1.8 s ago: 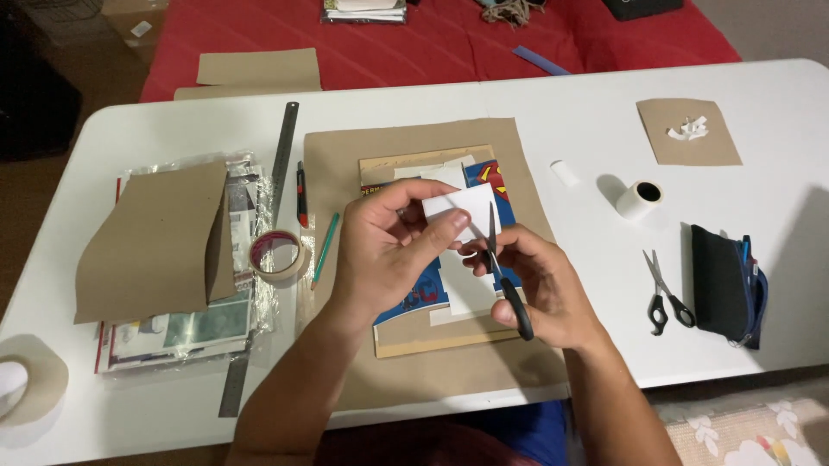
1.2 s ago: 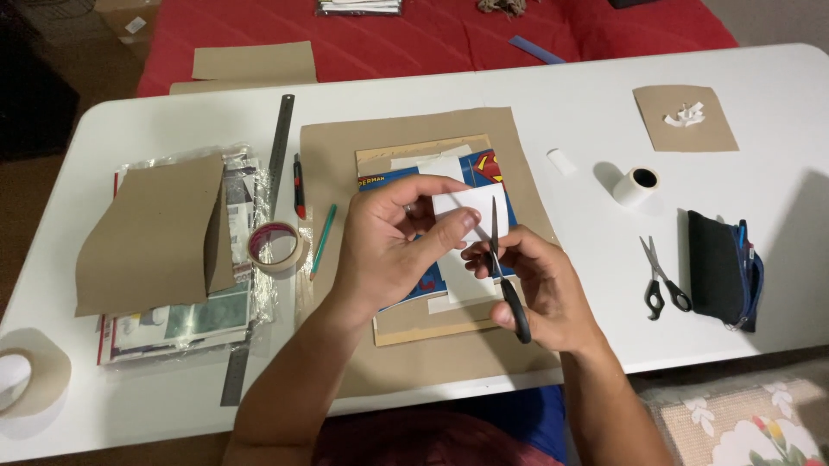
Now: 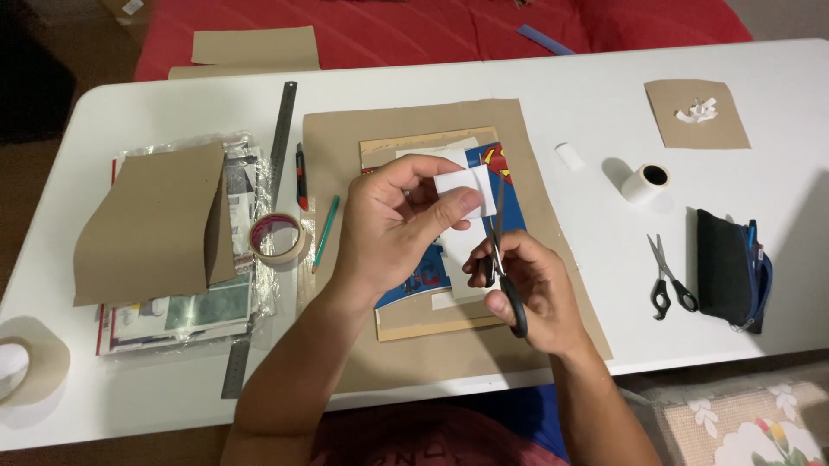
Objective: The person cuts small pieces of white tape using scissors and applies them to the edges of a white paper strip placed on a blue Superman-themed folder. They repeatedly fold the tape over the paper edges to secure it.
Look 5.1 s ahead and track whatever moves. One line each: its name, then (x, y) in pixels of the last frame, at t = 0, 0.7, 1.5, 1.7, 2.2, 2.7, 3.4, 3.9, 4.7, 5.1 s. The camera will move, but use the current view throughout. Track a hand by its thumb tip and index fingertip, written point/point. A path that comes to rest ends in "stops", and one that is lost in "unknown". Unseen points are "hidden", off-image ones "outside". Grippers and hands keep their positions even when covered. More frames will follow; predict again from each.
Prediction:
black-handled scissors: (500, 269) (502, 269) (500, 275) (500, 276) (497, 274) (493, 263) (611, 244) (610, 254) stops
white tape piece: (465, 193) (485, 204) (480, 197) (487, 202) (486, 202) (478, 200) (392, 239) (421, 254) (478, 286) (486, 297)
left hand: (468, 200)/(463, 177) (477, 209)/(479, 182) (472, 203)/(471, 177) (480, 212)/(480, 183) (487, 216)/(481, 185) (482, 215)/(475, 183) (388, 237)/(387, 226) (413, 253)/(413, 246) (467, 299)/(475, 273) (473, 299)/(466, 272)
right hand: (484, 299)/(478, 260) (479, 296)/(480, 258) (477, 304)/(475, 264) (477, 304)/(474, 264) (472, 296)/(475, 267) (467, 291)/(487, 277) (593, 254)/(617, 256) (618, 277)/(614, 275) (486, 288)/(475, 284) (494, 298)/(483, 292)

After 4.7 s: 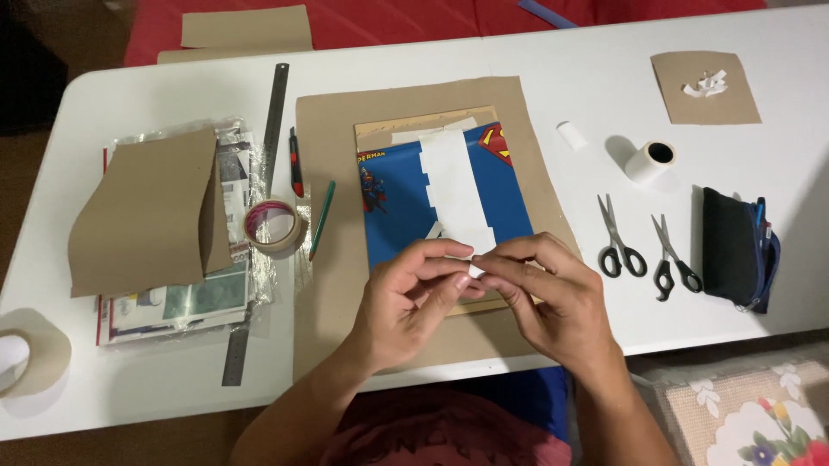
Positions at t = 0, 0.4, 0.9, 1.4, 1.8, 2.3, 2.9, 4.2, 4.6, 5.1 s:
white tape piece: (475, 271) (483, 282) (480, 287) (466, 284) (477, 288) (520, 249) (503, 189) (481, 201) stops
left hand: (465, 284)/(472, 257) (470, 284)/(462, 256) (477, 302)/(455, 264) (471, 296)/(440, 260) (476, 294)/(455, 274) (394, 241)/(389, 220) (415, 194)/(415, 193) (477, 199)/(481, 178) stops
right hand: (483, 272)/(471, 269) (491, 282)/(480, 277) (497, 287)/(482, 271) (481, 298)/(471, 274) (486, 295)/(486, 280) (549, 239)/(542, 236) (521, 183)/(515, 178) (498, 206)/(495, 203) (478, 234)/(479, 222) (477, 237)/(475, 224)

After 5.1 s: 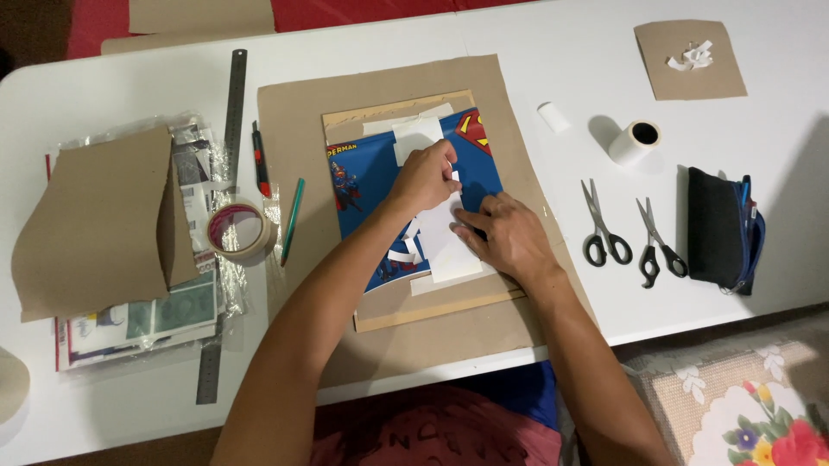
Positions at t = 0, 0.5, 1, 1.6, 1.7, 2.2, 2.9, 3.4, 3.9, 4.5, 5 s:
white tape strip: (412, 229) (412, 229) (412, 229) (412, 229) (412, 229) (413, 229) (415, 230) (410, 238) (410, 278) (419, 282) (418, 297)
white tape strips: (403, 256) (403, 256) (403, 256) (403, 256) (403, 256) (405, 252) (359, 217) (293, 200) (227, 183) stops
left hand: (457, 189)/(455, 163) (457, 187)/(447, 156) (459, 186)/(445, 158) (455, 162)/(441, 146) (451, 152)/(437, 140) (405, 258)/(404, 236) (355, 216)/(356, 218) (231, 222)/(195, 173) (393, 270)/(406, 271) (409, 298)/(418, 295) (408, 310)/(423, 309)
right hand: (457, 229)/(454, 216) (457, 229)/(454, 215) (458, 228)/(455, 216) (459, 227)/(455, 213) (459, 228)/(455, 214) (424, 246)/(422, 220) (412, 235)/(414, 215) (414, 235)/(414, 239) (408, 286)/(418, 296) (432, 290)/(421, 292) (432, 304)/(423, 312)

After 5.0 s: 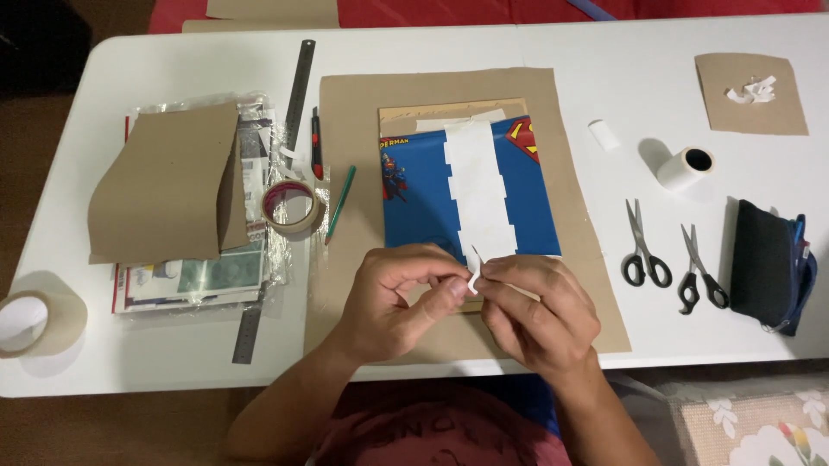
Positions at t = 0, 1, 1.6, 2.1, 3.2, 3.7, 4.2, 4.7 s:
white tape strip: (474, 274) (480, 274) (505, 273) (603, 299) (582, 255) (489, 210) (499, 132) (499, 137)
white tape backing scrap: hidden (460, 275) (396, 165) (692, 99) hidden hidden hidden hidden
left hand: (464, 285)/(478, 286) (438, 270)/(453, 285) (382, 166)/(385, 169) (683, 96)/(674, 105) (522, 219)/(511, 252) (486, 203)/(485, 198) (501, 147)/(502, 133) (499, 150)/(502, 138)
right hand: (486, 283)/(477, 288) (499, 269)/(493, 272) (522, 264)/(518, 259) (619, 296)/(613, 292) (602, 246)/(610, 248) (503, 226)/(501, 219) (488, 223)/(495, 200) (486, 222)/(492, 200)

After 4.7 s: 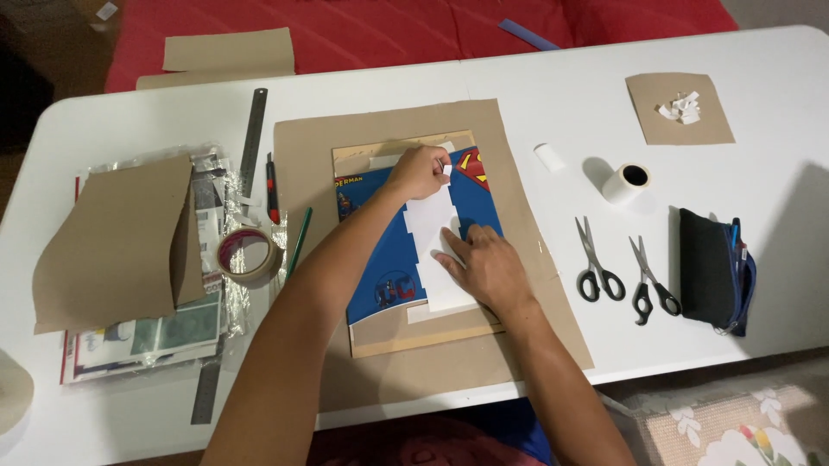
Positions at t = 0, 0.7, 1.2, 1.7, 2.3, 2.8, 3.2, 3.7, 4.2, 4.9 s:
left hand: (448, 182)/(450, 170) (444, 182)/(439, 162) (441, 163)/(435, 157) (446, 172)/(437, 165) (446, 174)/(437, 165) (449, 176)/(440, 167) (444, 164)/(435, 154) (446, 171)/(446, 168) (439, 189)/(446, 183) (438, 192)/(446, 182)

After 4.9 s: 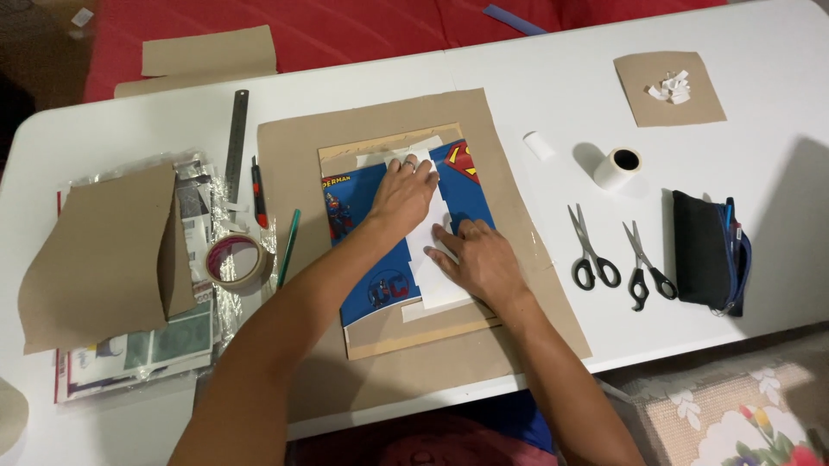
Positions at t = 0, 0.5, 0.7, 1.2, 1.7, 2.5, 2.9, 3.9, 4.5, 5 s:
left hand: (425, 187)/(434, 176) (428, 195)/(437, 185) (425, 180)/(434, 168) (423, 200)/(438, 197) (385, 233)/(388, 215) (424, 251)/(400, 227) (432, 242)/(398, 216) (419, 226)/(394, 212) (429, 206)/(392, 191) (425, 198)/(387, 178)
right hand: (429, 251)/(432, 230) (430, 251)/(433, 231) (429, 251)/(432, 230) (430, 250)/(433, 230) (433, 247)/(443, 225) (416, 254)/(442, 218) (425, 242)/(440, 208) (426, 233)/(441, 205) (431, 228)/(442, 206) (442, 231)/(445, 215)

